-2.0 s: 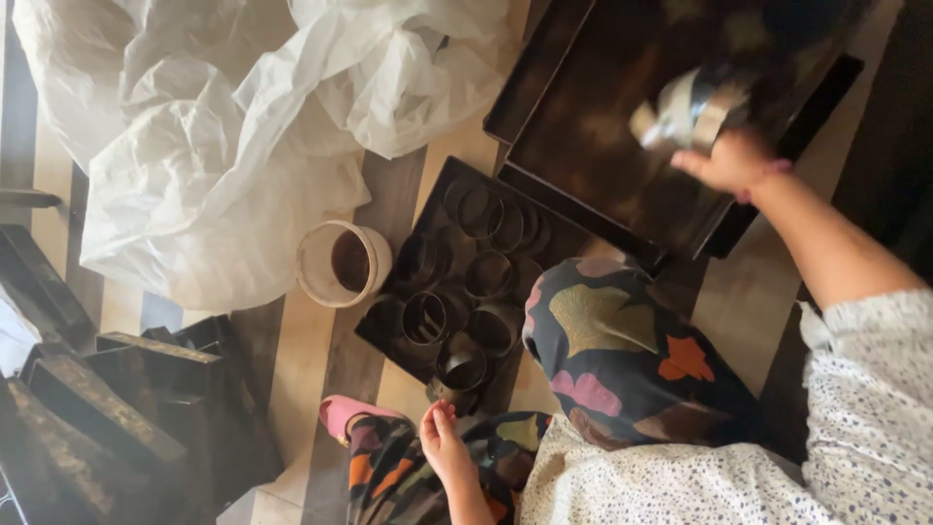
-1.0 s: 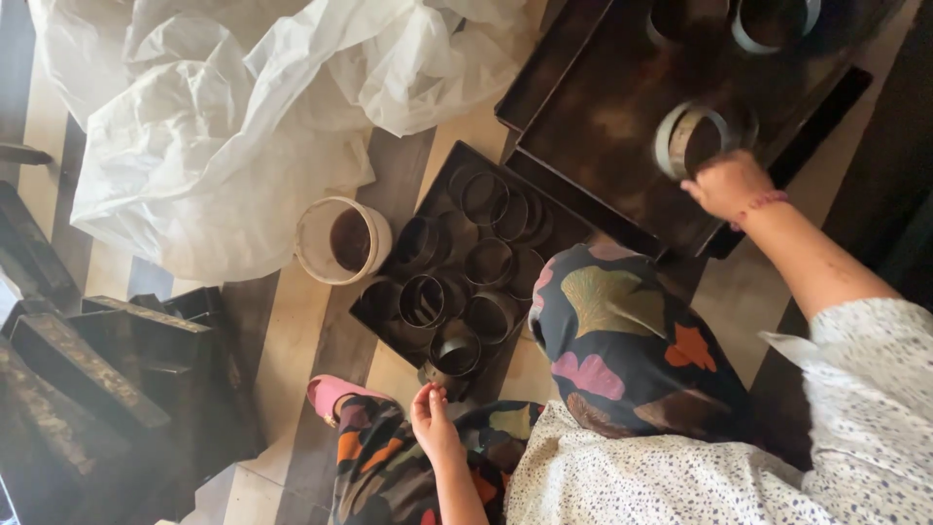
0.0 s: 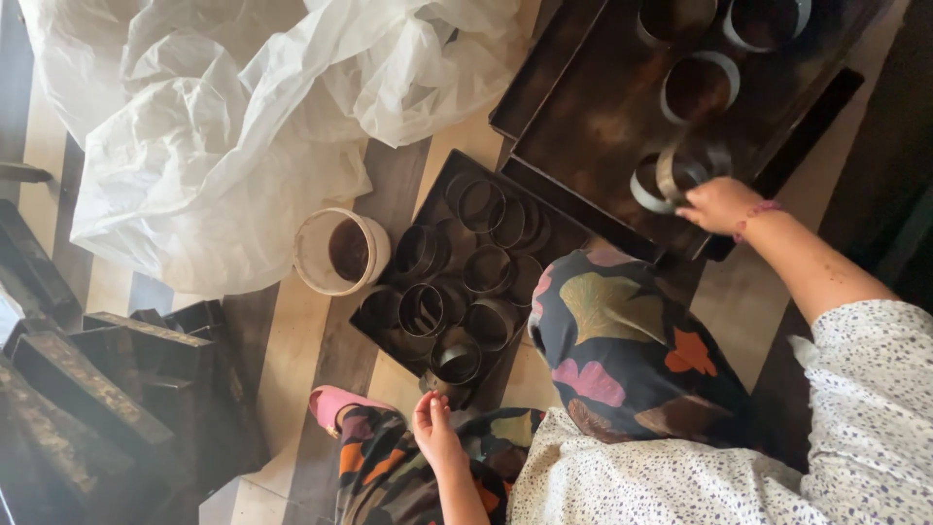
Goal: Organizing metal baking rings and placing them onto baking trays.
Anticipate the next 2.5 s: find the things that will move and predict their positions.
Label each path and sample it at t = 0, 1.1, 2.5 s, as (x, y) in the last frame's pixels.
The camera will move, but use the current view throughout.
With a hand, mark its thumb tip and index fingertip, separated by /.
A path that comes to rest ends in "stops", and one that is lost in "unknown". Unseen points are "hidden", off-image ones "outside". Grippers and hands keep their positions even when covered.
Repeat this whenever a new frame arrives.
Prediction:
bunch of shiny metal baking rings: (440, 386) (459, 362) (475, 355)
left hand: (433, 399)/(432, 393) (474, 363)/(470, 357) (493, 353)/(467, 363)
right hand: (682, 208)/(701, 204) (693, 193)/(697, 170) (512, 371)/(486, 325)

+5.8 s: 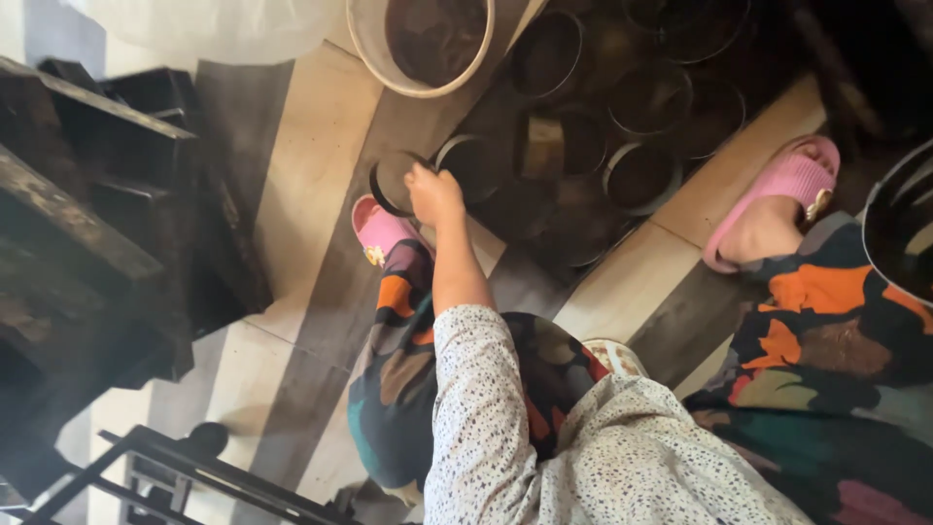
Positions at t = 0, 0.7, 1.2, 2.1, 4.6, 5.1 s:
bunch of shiny metal baking rings: (401, 182) (455, 175) (514, 246) (491, 260) hidden hidden
left hand: (437, 174)/(423, 173) (453, 168)/(440, 159) (518, 248)/(508, 240) (499, 260)/(478, 242) unknown

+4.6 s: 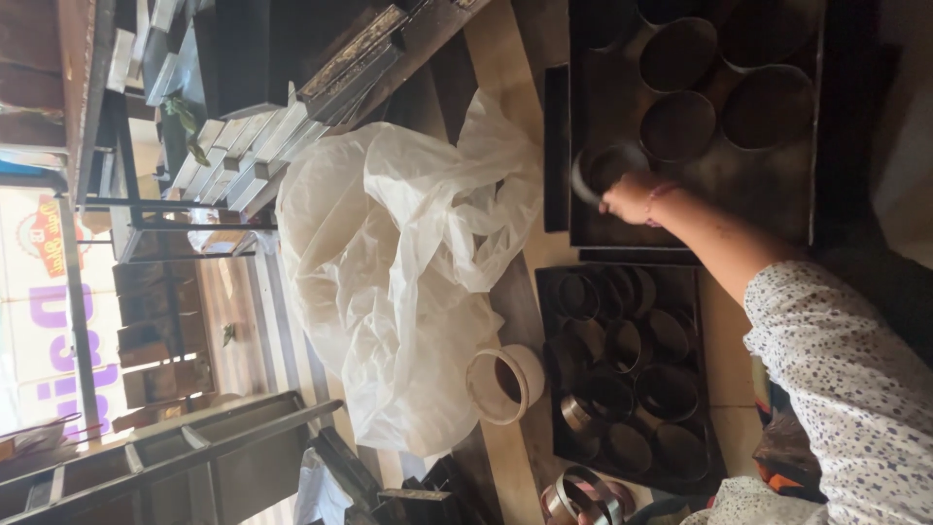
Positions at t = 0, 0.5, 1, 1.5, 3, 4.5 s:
bunch of shiny metal baking rings: hidden hidden (598, 491) (581, 390) (697, 112) (656, 201)
stack of metal baking rings: (609, 172) (625, 228) hidden hidden hidden hidden
right hand: (617, 209)/(608, 213) (628, 253)/(635, 248) (590, 318)/(597, 311) (576, 427)/(571, 411) (652, 138)/(655, 123) (667, 224)/(671, 222)

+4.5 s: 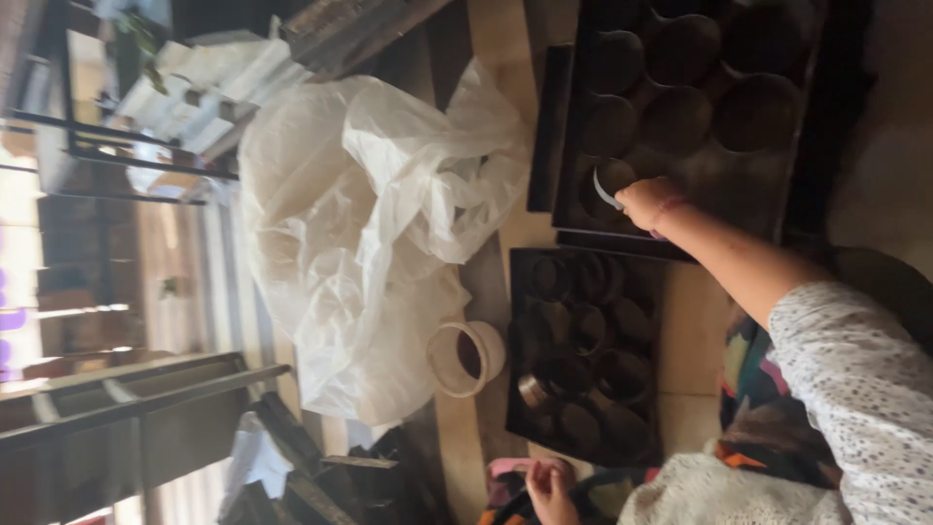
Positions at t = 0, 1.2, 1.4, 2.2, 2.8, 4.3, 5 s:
bunch of dark metal baking rings: hidden hidden hidden (548, 321) hidden (718, 205) (746, 208)
left hand: (550, 478)/(532, 467) (355, 482)/(342, 464) (353, 453)/(348, 437) (356, 416)/(357, 401) (362, 432)/(361, 423) (407, 441)/(401, 431) (401, 450)/(394, 439)
right hand: (626, 208)/(629, 207) (540, 353)/(548, 320) (526, 344)/(537, 318) (546, 349)/(555, 336) (513, 379)/(533, 368) (699, 254)/(724, 239) (717, 252)/(755, 241)

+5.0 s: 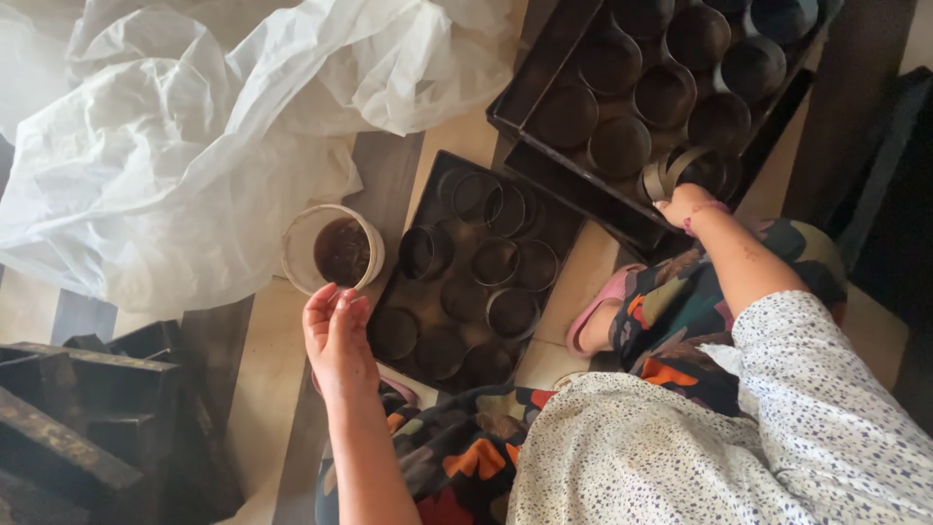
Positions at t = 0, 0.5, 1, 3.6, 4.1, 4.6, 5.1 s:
bunch of dark metal baking rings: (685, 175) (695, 165) (765, 127) (747, 45) (710, 78) (778, 93) (720, 132)
left hand: (342, 301)/(330, 288) (345, 299)/(330, 288) (467, 263)/(459, 252) unknown
right hand: (653, 204)/(675, 206) (656, 201)/(683, 196) (706, 141)/(714, 138) (733, 27)/(730, 31) (676, 106)/(689, 116) (721, 144)/(719, 145) (710, 163)/(719, 152)

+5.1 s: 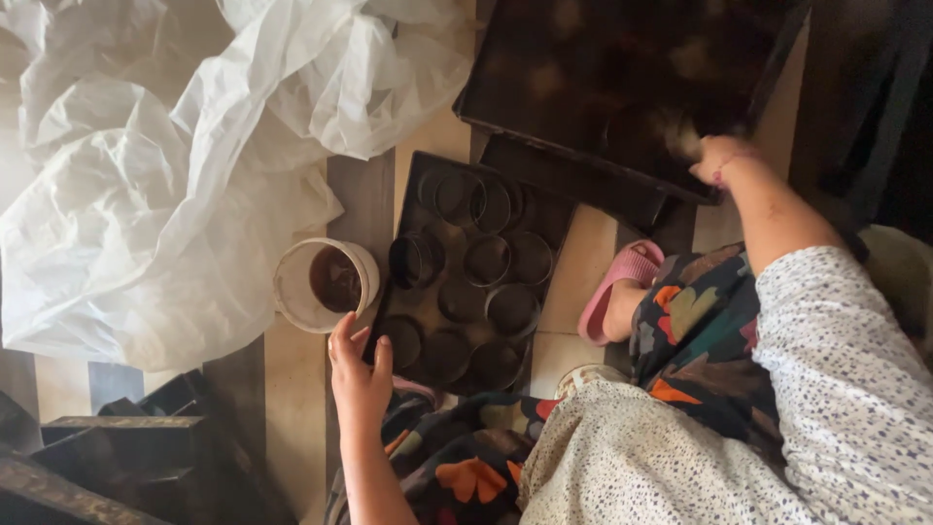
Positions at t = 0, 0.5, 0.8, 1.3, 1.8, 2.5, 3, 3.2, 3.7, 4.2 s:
bunch of dark metal baking rings: (697, 137) (704, 130) (713, 127) (727, 119) hidden hidden hidden hidden hidden hidden
dark metal baking ring: (529, 258) (529, 258) (529, 258) (529, 258) (529, 258) (529, 258) (529, 258) (529, 258) (534, 219) (546, 259)
left hand: (384, 341)/(350, 315) (396, 342)/(368, 315) (412, 347)/(386, 319) (417, 339)/(390, 312) (429, 355)/(402, 328) (429, 352)/(405, 327) (430, 328)/(404, 301) (435, 332)/(405, 302) (443, 336)/(414, 306) (455, 335)/(424, 304)
right hand: (689, 172)/(699, 157) (685, 159)/(697, 148) (701, 160)/(710, 144) (716, 157)/(717, 135) (721, 143)/(732, 116) (696, 14)/outside (615, 48)/(609, 32) (539, 221)/(540, 205) (548, 255)/(555, 244) (547, 289)/(561, 275)

